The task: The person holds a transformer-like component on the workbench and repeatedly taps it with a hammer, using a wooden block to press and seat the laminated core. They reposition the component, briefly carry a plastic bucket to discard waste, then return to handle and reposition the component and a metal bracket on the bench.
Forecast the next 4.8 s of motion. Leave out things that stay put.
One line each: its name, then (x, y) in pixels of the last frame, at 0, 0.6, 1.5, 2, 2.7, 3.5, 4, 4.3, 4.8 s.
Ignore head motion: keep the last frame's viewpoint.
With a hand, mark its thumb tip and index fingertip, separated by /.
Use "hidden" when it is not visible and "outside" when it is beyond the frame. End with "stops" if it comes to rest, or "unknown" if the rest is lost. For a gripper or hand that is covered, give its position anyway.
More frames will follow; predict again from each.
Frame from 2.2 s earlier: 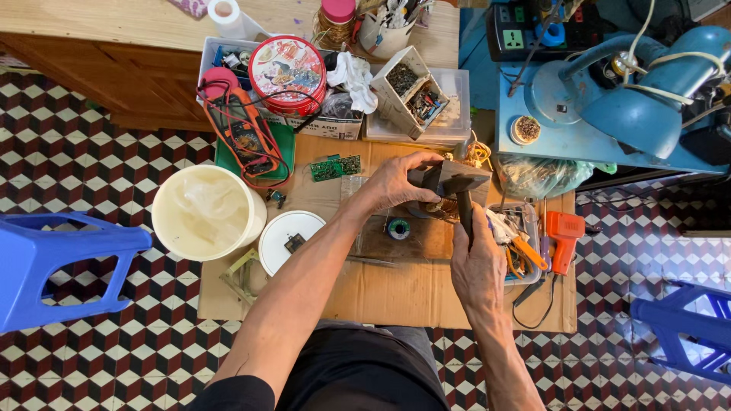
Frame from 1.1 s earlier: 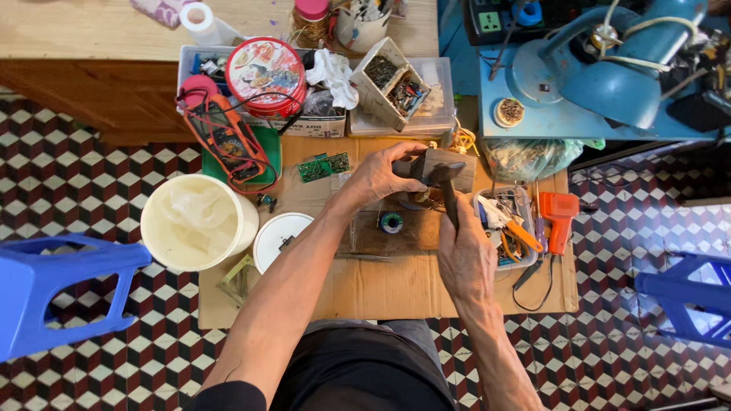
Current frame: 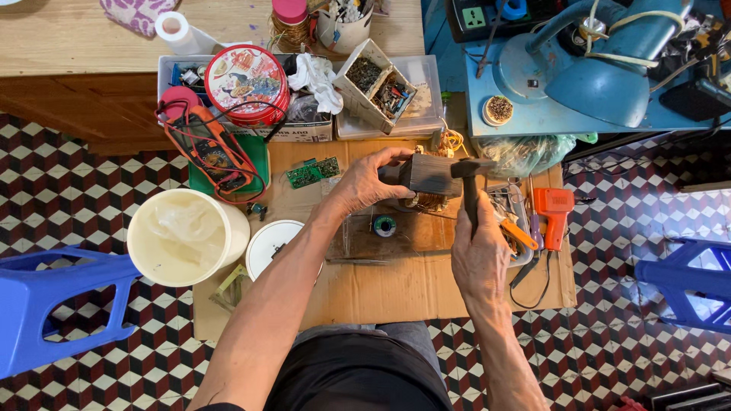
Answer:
hammer with dark wooden handle: (471, 200) (474, 156) (532, 130) (505, 180) (635, 59) (635, 59) (532, 182) (509, 223) (496, 252)
transformer with laminated core: (432, 176) (437, 166) (445, 154) (460, 141) (496, 136) (487, 130) (484, 146) (468, 168) (448, 176)
left hand: (410, 199)/(411, 154) (412, 188)/(413, 146) (413, 177)/(415, 136) (435, 153)/(438, 118) (473, 138)/(484, 109) (471, 145)/(484, 110) (452, 172)/(455, 122) (441, 186)/(443, 146) (417, 198)/(416, 156)
right hand: (464, 212)/(475, 192) (466, 182)/(481, 162) (495, 172)/(493, 177) (474, 220)/(482, 210) (522, 132)/(503, 137) (575, 154)/(564, 157) (483, 244)/(496, 218) (467, 256)/(479, 244) (497, 243)/(496, 244)

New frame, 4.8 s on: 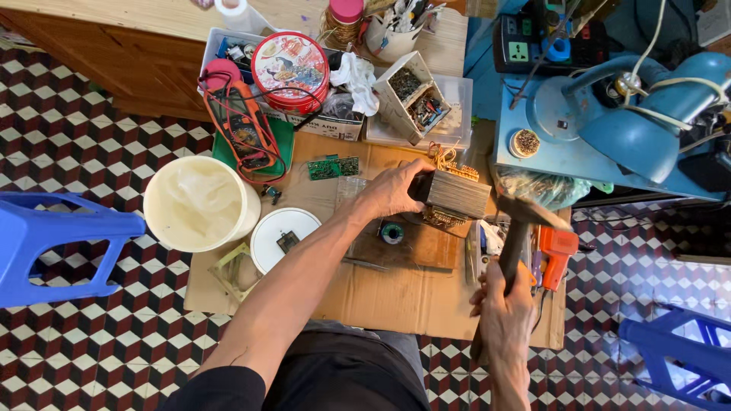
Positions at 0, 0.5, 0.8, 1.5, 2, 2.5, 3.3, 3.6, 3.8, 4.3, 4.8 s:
hammer with dark wooden handle: (512, 249) (442, 214) (424, 203) (402, 197) (416, 204) (441, 217) (497, 231) (547, 242) (562, 258) (530, 284) (493, 279)
right hand: (494, 266)/(493, 268) (463, 237)/(489, 210) (450, 232)/(475, 206) (433, 221)/(454, 194) (445, 223)/(464, 199) (463, 228)/(483, 204) (462, 234)/(480, 211) (479, 242)/(497, 220) (491, 245)/(509, 228) (482, 276)/(501, 255) (464, 275)/(483, 252)

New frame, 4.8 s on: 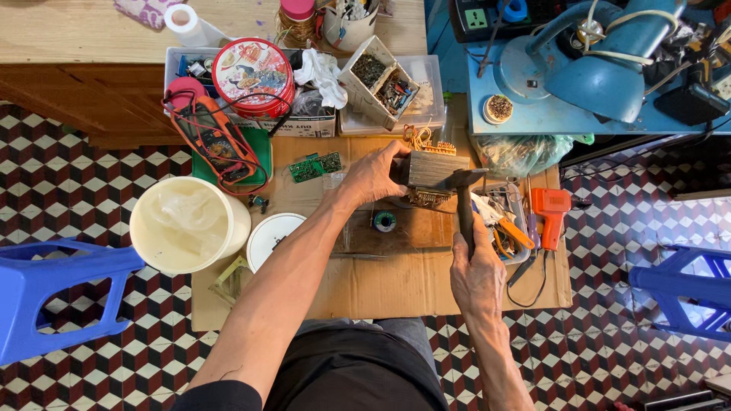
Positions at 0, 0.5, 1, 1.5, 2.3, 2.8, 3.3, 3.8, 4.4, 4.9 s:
hammer with dark wooden handle: (465, 210) (430, 206) (423, 198) (465, 197) (497, 161) (498, 156) (479, 162) (469, 183) (476, 193) (491, 192)
transformer with laminated core: (435, 171) (431, 170) (434, 171) (436, 165) (468, 140) (472, 151) (467, 157) (461, 159) stops
left hand: (409, 193)/(406, 152) (402, 191)/(402, 149) (402, 191)/(402, 152) (407, 186)/(402, 146) (466, 132)/(432, 122) (458, 137)/(438, 131) (436, 143)/(429, 136) (432, 145)/(424, 138) stops
right hand: (458, 237)/(474, 211) (425, 232)/(435, 208) (420, 221)/(432, 196) (459, 223)/(473, 201) (493, 185)/(505, 162) (497, 176)/(505, 153) (480, 182)/(487, 157) (470, 202)/(477, 179) (474, 216)/(483, 194) (486, 216)/(496, 192)

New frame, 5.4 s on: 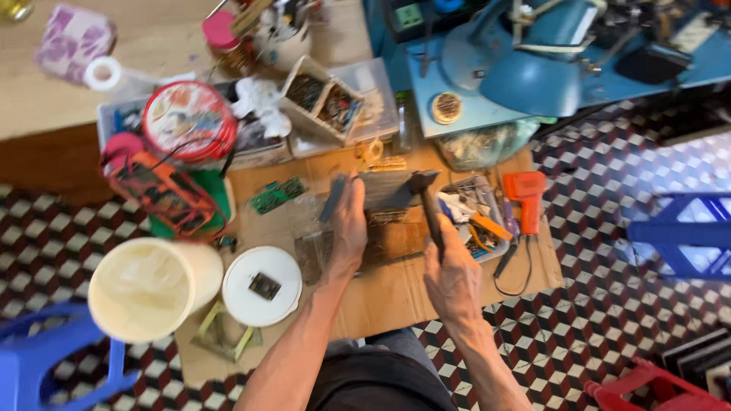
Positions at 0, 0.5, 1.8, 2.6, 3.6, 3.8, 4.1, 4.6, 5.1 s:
hammer with dark wooden handle: (432, 215) (403, 188) (429, 194) (420, 217) (322, 249) (312, 238) (316, 250) (337, 275) (337, 275)
transformer with laminated core: (386, 191) (404, 199) (405, 169) (362, 170) (380, 178) (384, 181) (387, 181) (389, 175) (396, 181)
thin dark metal strip: (332, 199) (332, 199) (332, 199) (332, 199) (332, 199) (332, 199) (332, 199) (318, 182) (422, 217)
left hand: (355, 186)/(354, 172) (379, 192)/(359, 171) (403, 207)/(395, 161) (340, 222)/(345, 202) (281, 223)/(297, 225) (291, 226)/(267, 210) (306, 221)/(281, 205) (300, 205)/(304, 205) (298, 235)/(287, 218)
right hand: (428, 242)/(437, 213) (449, 236)/(464, 209) (442, 190)/(452, 165) (368, 232)/(375, 198) (379, 180)/(383, 165) (381, 185)/(386, 168) (382, 186)/(386, 169) (369, 193)/(403, 166) (422, 231)/(421, 222)

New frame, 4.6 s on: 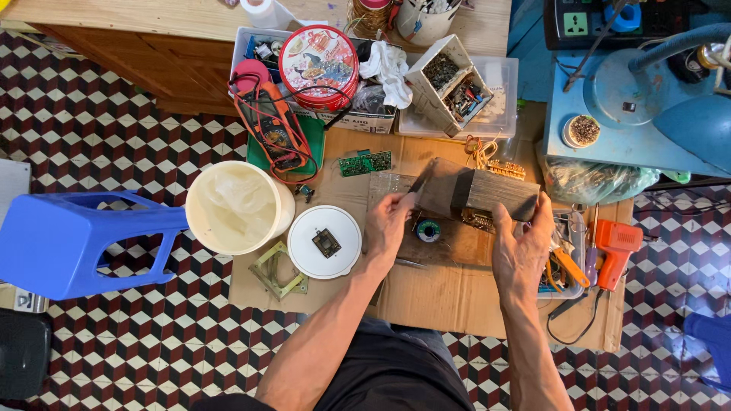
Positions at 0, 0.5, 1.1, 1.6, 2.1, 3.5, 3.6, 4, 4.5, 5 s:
transformer with laminated core: (499, 195) (494, 201) (494, 201) (494, 201) (504, 201) (504, 181) (510, 181) (538, 177) stops
thin dark metal strip: (421, 178) (516, 248) hidden hidden hidden hidden hidden hidden hidden hidden
left hand: (411, 197)/(410, 197) (395, 223)/(388, 204) (495, 219)/(489, 180) (528, 182)/(524, 164) (526, 193)/(526, 153) (511, 178)/(535, 140) (516, 179)/(539, 140) (532, 186)/(560, 145) (502, 192)/(494, 150) (513, 189)/(523, 135)
right hand: (500, 210)/(540, 194) (530, 265)/(527, 254) (578, 226)/(567, 210) (622, 202)/(602, 191) (610, 184)/(587, 178) (544, 176)/(547, 154) (550, 175)/(551, 151) (646, 171)/(668, 154) (588, 188)/(587, 171) (566, 188)/(558, 172)

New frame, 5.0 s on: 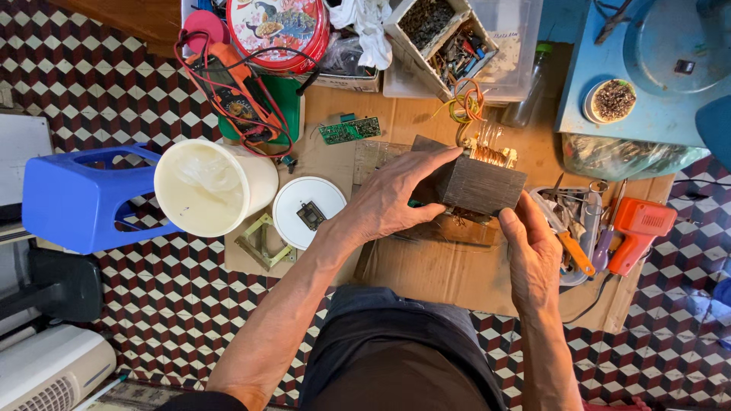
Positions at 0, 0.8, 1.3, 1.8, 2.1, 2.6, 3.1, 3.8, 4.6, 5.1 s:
left hand: (442, 211)/(457, 146) (447, 220)/(446, 176) (445, 211)/(442, 182) (443, 211)/(442, 182) (441, 215)/(441, 184) (427, 220)/(418, 181) (347, 219)/(343, 201) (368, 198)/(361, 196) (431, 216)/(431, 202) (440, 222)/(443, 209)
right hand: (506, 214)/(510, 184) (510, 219)/(511, 189) (507, 220)/(511, 189) (507, 221)/(509, 190) (507, 222)/(508, 191) (504, 218)/(506, 185) (497, 211)/(495, 182) (492, 218)/(493, 189) (499, 222)/(504, 190) (501, 226)/(505, 196)

